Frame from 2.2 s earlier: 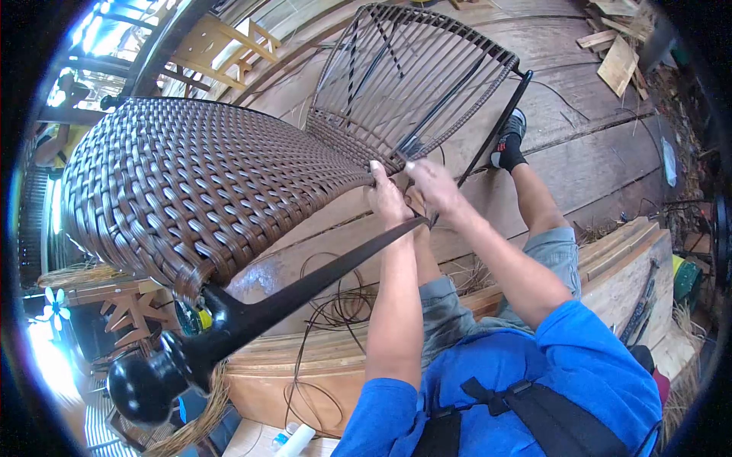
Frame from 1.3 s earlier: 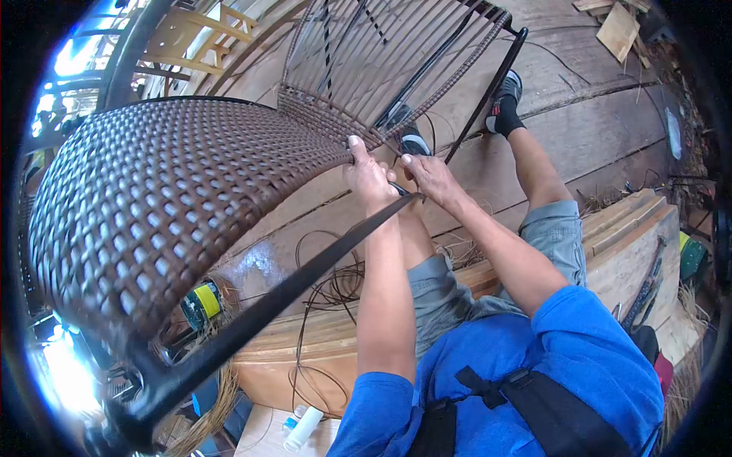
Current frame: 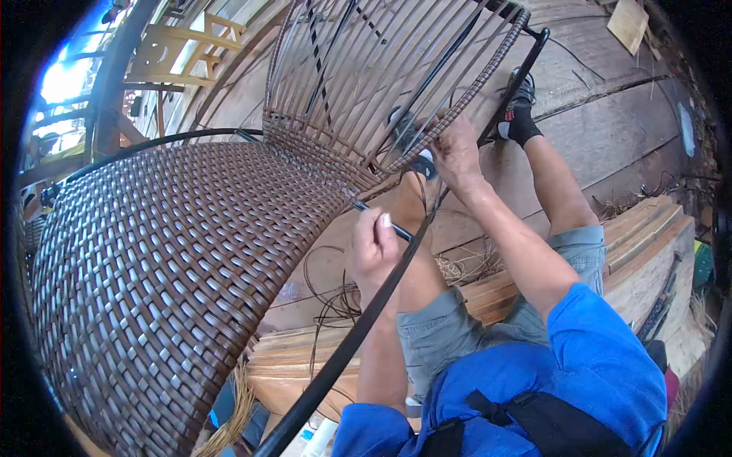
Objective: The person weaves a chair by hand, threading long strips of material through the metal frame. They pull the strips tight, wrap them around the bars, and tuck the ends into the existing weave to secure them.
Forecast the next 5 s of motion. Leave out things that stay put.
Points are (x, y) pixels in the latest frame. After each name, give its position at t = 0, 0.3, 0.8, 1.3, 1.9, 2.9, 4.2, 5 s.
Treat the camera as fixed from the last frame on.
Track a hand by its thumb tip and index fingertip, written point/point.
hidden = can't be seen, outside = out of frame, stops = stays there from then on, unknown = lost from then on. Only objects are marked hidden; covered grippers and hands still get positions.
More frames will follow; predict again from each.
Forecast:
long brown weaving strip: (421, 189) (427, 181) (421, 169) (397, 173) (391, 156) (392, 194) (378, 178) (420, 211)
left hand: (383, 219)/(376, 211) (388, 187)/(385, 160) (395, 177)/(390, 167) (385, 179)/(381, 154) (399, 153)/(403, 158) (378, 199)/(388, 194) (393, 204)/(402, 205) (388, 199)/(397, 196)
right hand: (431, 133)/(423, 123) (422, 133)/(416, 134) (430, 132)/(425, 120) (403, 156)/(395, 151) (408, 160)/(391, 156) (400, 204)/(394, 207) (399, 183)/(381, 165) (427, 216)/(416, 214)

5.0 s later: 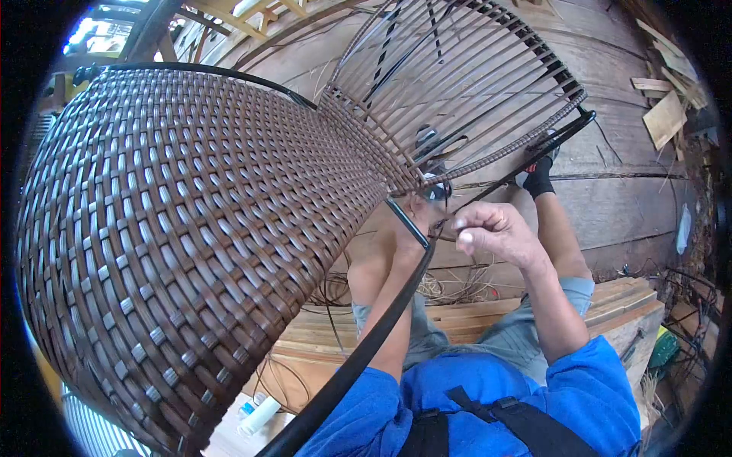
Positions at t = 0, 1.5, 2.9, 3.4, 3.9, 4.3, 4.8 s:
long brown weaving strip: (444, 225) (512, 263) (545, 304) (586, 312) (529, 278) (536, 248) (588, 302)
left hand: (413, 206)/(419, 206) (535, 369)/(536, 363) (551, 312)/(555, 313) (583, 341)/(600, 318) (573, 359)/(575, 354) (494, 234)/(509, 238) (573, 333)/(585, 315)
right hand: (461, 230)/(451, 226) (606, 296)/(592, 291) (667, 340)/(668, 341) (620, 345)/(619, 338) (553, 319)/(543, 318) (671, 326)/(675, 319) (625, 336)/(621, 325)

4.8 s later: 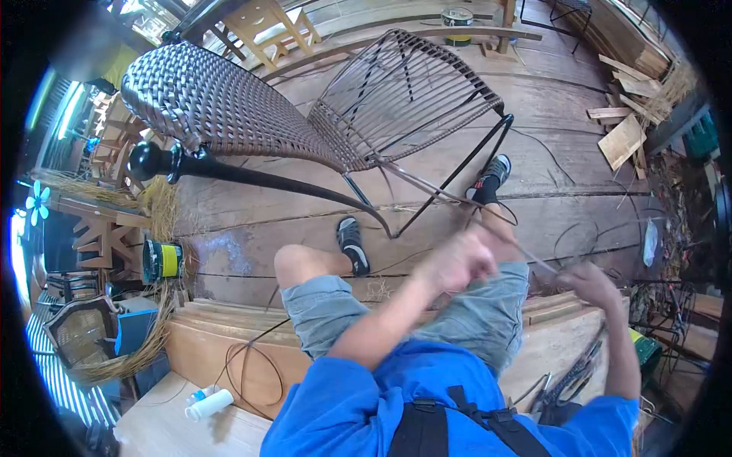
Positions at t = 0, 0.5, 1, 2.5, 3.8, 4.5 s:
long brown weaving strip: (509, 242) (428, 213) (482, 220) (455, 211) (388, 314) (450, 201)
left hand: (494, 257)/(505, 247) (516, 329)/(524, 320) (415, 177)/(429, 180) (416, 258)/(424, 256) (358, 175)/(355, 176) (358, 167)/(368, 168)
right hand: (565, 281)/(559, 276) (436, 220)/(435, 227) (610, 312)/(611, 321) (492, 235)/(493, 235) (545, 249)/(546, 255) (362, 154)/(364, 141)

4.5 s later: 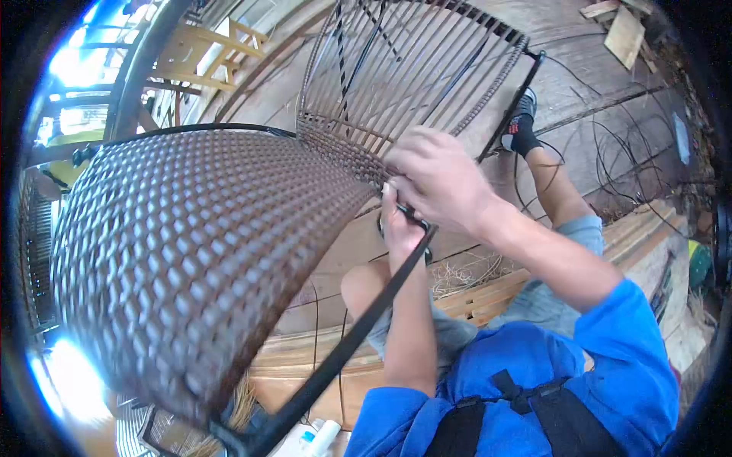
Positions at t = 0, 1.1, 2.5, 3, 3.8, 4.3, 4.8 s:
long brown weaving strip: (526, 200) (524, 211) (513, 197) (498, 187) (523, 241) (457, 232) (571, 205)
left hand: (388, 181)/(400, 174) (405, 192)/(408, 175) (408, 193)/(411, 177) (411, 195)/(412, 178) (480, 222)/(500, 223) (486, 296)/(488, 287) (485, 187)/(507, 195)
right hand: (401, 185)/(396, 164) (406, 181)/(403, 158) (410, 180)/(412, 157) (413, 178)/(413, 153) (565, 272)/(567, 272) (474, 254)/(472, 234) (700, 255)/(698, 253)

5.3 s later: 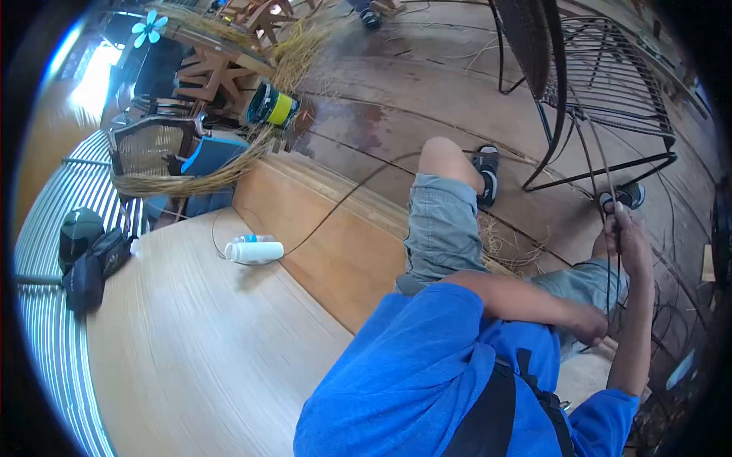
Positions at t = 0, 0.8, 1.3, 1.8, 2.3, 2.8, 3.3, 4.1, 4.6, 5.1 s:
brown wicker chair with black metal frame: (560, 86) (560, 86) (560, 86) (560, 86) (560, 86) (560, 86) (558, 61) (542, 65) (520, 61) (515, 61)
long brown weaving strip: (604, 183) (614, 216) (600, 252) (588, 171) (581, 164) (564, 144) (569, 127) (552, 121) (541, 105) (536, 107)
left hand: (596, 343)/(588, 339) (582, 362)/(581, 363) (629, 175)/(635, 188) (538, 129)/(541, 136) (548, 108)/(552, 115) (538, 89)/(547, 102) (563, 81)/(574, 110) outside/(535, 42) (441, 23)/(479, 27) (479, 39)/(482, 42)
right hand: (624, 205)/(611, 213) (643, 256)/(632, 257) (666, 388)/(673, 386) (590, 193)/(594, 191) (615, 144)/(616, 141) (568, 109)/(569, 115) (581, 122)/(580, 126) (568, 113)/(567, 109) (559, 101)/(554, 106) (550, 103)/(544, 109)

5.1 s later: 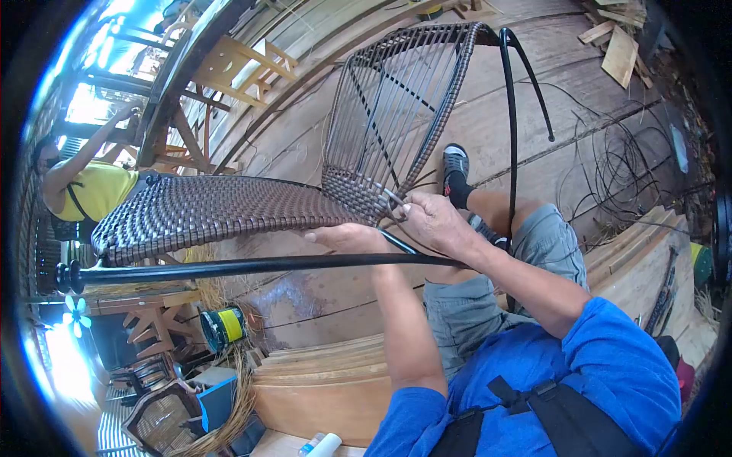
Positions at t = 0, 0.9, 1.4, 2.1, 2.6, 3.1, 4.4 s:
long brown weaving strip: (400, 223) (406, 216) (413, 223) (413, 213) (421, 220) (410, 217) (407, 213)
left hand: (303, 238)/(309, 213) (404, 232)/(425, 222) (406, 259)/(402, 254) (395, 208)/(391, 200) (397, 208)/(394, 198) (396, 204)/(394, 198) (397, 211)/(396, 194)
right hand: (407, 208)/(407, 213) (419, 212)/(414, 212) (420, 217)/(418, 210) (429, 220)/(424, 210) (441, 230)/(447, 225) (420, 214)/(418, 208) (407, 215)/(408, 220)

